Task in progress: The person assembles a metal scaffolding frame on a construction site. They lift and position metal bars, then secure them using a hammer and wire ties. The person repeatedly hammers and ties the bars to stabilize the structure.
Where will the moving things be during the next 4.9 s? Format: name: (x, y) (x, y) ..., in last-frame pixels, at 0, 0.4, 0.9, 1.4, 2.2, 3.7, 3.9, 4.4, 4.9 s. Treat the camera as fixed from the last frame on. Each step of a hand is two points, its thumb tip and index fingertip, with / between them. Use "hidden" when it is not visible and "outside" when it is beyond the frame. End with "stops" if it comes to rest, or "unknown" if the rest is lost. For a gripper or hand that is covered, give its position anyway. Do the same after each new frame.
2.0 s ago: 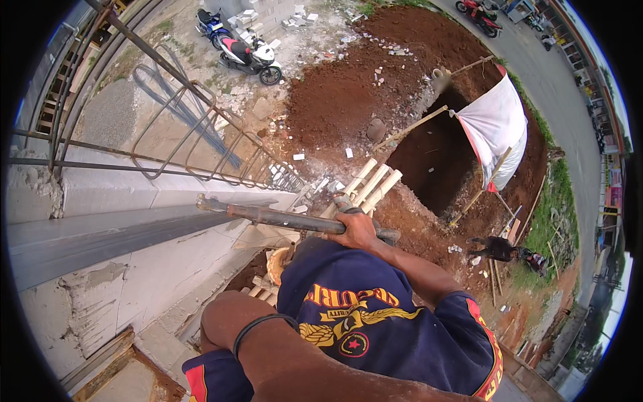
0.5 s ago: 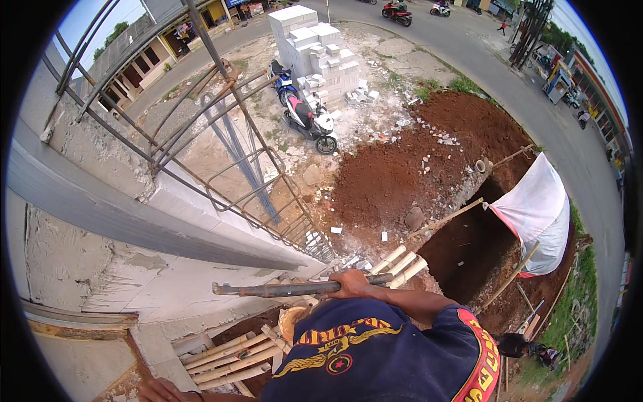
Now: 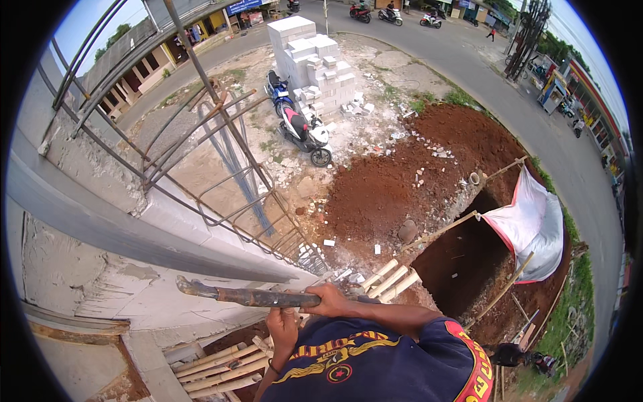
dark metal bar with pointed tip: (276, 298) (291, 270) (264, 256) (256, 252) (242, 267) stops
thin tie wire: hidden hidden hidden hidden (274, 295) (343, 229) (340, 232) (308, 235) (302, 229)
left hand: (288, 307)/(289, 299) (235, 325)/(241, 317) (247, 322)/(256, 318) (250, 324)/(260, 322) (242, 287)/(265, 283) (305, 220)/(315, 209) (316, 212)/(330, 203) (262, 205)/(283, 198) (300, 232)/(312, 246)
right hand: (304, 312)/(305, 299) (332, 292)/(337, 280) (271, 256)/(273, 254) (269, 265)/(272, 262) (282, 302)/(274, 297) (360, 233)/(353, 229) (347, 246)/(342, 246) (332, 262)/(328, 259) (310, 224)/(309, 225)

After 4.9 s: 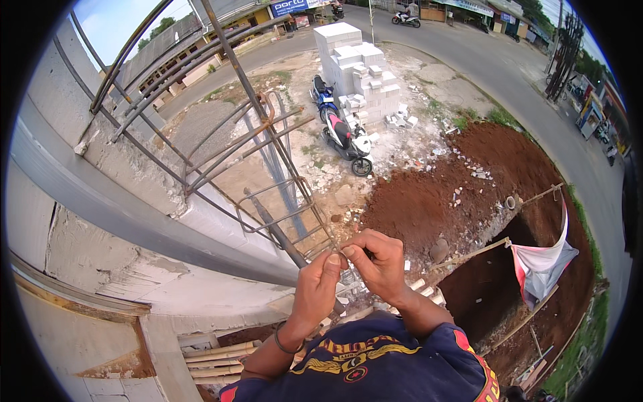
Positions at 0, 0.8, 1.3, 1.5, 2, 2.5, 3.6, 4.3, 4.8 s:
thin tie wire: (339, 250) (320, 260) (282, 265) (272, 258) (255, 226) (222, 208) (208, 193) (200, 185) (206, 188)
left hand: (336, 254)/(345, 267) (312, 266)/(331, 274) (242, 258)/(257, 248) (234, 286)/(247, 271) (219, 244)/(196, 216) (202, 231)/(199, 221) (192, 202)/(190, 214) (182, 196)/(198, 215) (190, 195)/(202, 208)
right hand: (346, 248)/(346, 248) (319, 258)/(320, 259) (297, 274)/(287, 278) (296, 274)/(286, 284) (273, 227)/(261, 230) (241, 197)/(233, 196) (239, 198)/(225, 190) stops

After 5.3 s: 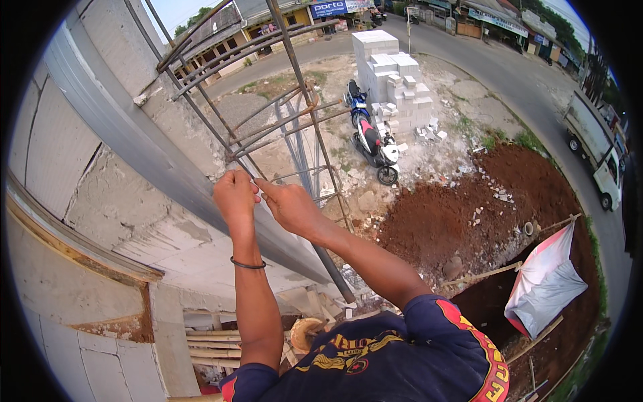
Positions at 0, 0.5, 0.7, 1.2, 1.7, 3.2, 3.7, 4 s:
thin tie wire: (247, 173) (244, 172) (241, 166) (245, 190) stops
steel pincers with red-marked handles: hidden hidden hidden hidden hidden (305, 342) (329, 299) (340, 251)
left hand: (240, 172)/(250, 179) (246, 167)/(247, 177) (248, 166)/(245, 177) (254, 166)/(248, 171) (239, 310)/(229, 310) (313, 342)/(311, 345) (342, 326)/(330, 316) (340, 294)/(326, 280)
right hand: (269, 197)/(260, 182) (275, 266)/(264, 240) (286, 266)/(276, 244) (337, 257)/(337, 248) (348, 254)/(350, 248) (410, 260)/(410, 270) (318, 324)/(311, 302) (331, 265)/(328, 256)

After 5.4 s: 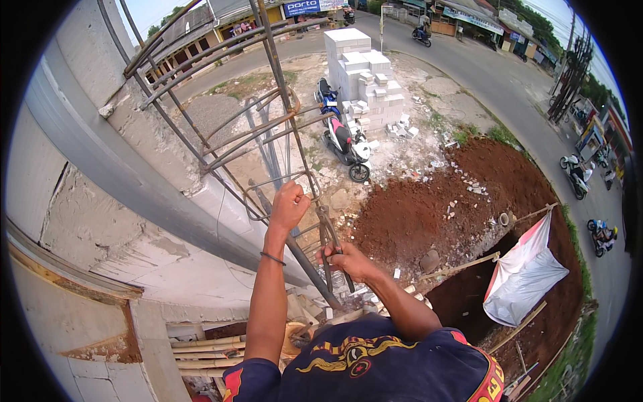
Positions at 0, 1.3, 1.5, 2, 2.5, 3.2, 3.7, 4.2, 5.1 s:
thin tie wire: (221, 201) (221, 201) (221, 201) (221, 201) (221, 201) (221, 207) (224, 203) (219, 181) hidden
steel pincers with red-marked handles: (331, 246) (338, 263) (336, 262) (327, 246) (284, 221) (265, 224) (261, 217) (259, 218) (249, 223)
left hand: (307, 197)/(299, 202) (310, 205)/(301, 199) (310, 208)/(300, 201) (302, 209)/(298, 200) (228, 221)/(219, 215) (219, 225)/(223, 219) (224, 223)/(228, 218) (241, 189)/(256, 196) (169, 198)/(182, 157)
right hand: (329, 260)/(323, 254) (340, 280)/(330, 273) (340, 280)/(330, 273) (331, 267)/(318, 259) (288, 241)/(278, 235) (267, 240)/(255, 241) (258, 224)/(255, 225) (260, 217)/(263, 235) (277, 254)/(268, 235)

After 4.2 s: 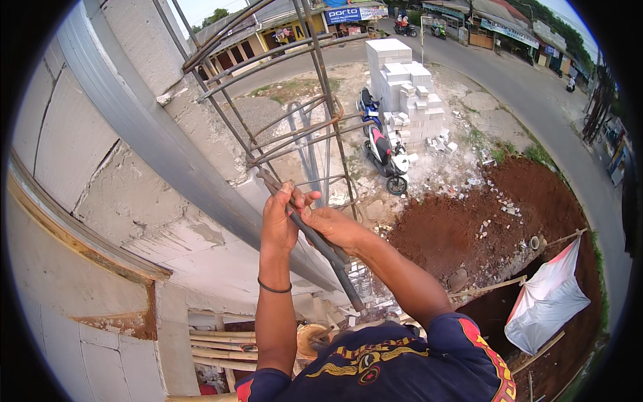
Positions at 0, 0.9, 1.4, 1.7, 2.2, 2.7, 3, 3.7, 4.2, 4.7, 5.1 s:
steel pincers with red-marked handles: (298, 213) (288, 216) (281, 230) (273, 227) (279, 215) (284, 222) (281, 220) (290, 226) (287, 220) (298, 213) (305, 209)
left hand: (284, 184)/(297, 192) (214, 186)/(231, 149) (210, 193)/(210, 166) (194, 195)/(199, 173) (192, 205)/(187, 184) (186, 208)/(185, 185) (193, 198)/(196, 179) (205, 195)/(214, 169) (222, 187)/(234, 157) (233, 172)/(246, 148) (247, 157)/(254, 143)
right hand: (300, 212)/(300, 230) (312, 247)/(305, 229) (311, 259)/(294, 233) (313, 259)/(292, 233) (322, 246)/(299, 219) (323, 246)/(299, 226) (319, 245)/(299, 222) (321, 232)/(298, 252) (316, 256)/(317, 231) (332, 228)/(317, 251) (342, 219)/(322, 247)

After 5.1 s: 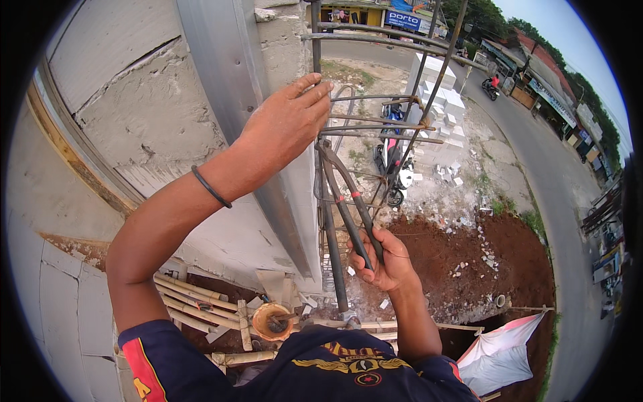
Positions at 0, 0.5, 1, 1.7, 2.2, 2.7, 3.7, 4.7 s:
steel pincers with red-marked handles: (348, 199) (342, 204) (335, 206) (339, 204) (341, 196) (340, 207) stops
left hand: (312, 122)/(325, 110) (337, 168)/(349, 174) (339, 170)/(338, 181) (342, 170)/(343, 178) (349, 170)/(348, 176) (332, 159)/(344, 169) (338, 159)/(342, 174) (338, 154)/(345, 168)
right hand: (381, 223)/(352, 243) (372, 232)/(344, 250) (389, 273)/(383, 266) (313, 317)/(320, 295) (353, 239)/(360, 230) (370, 226)/(340, 244) (365, 220)/(343, 236) (368, 214)/(348, 242)

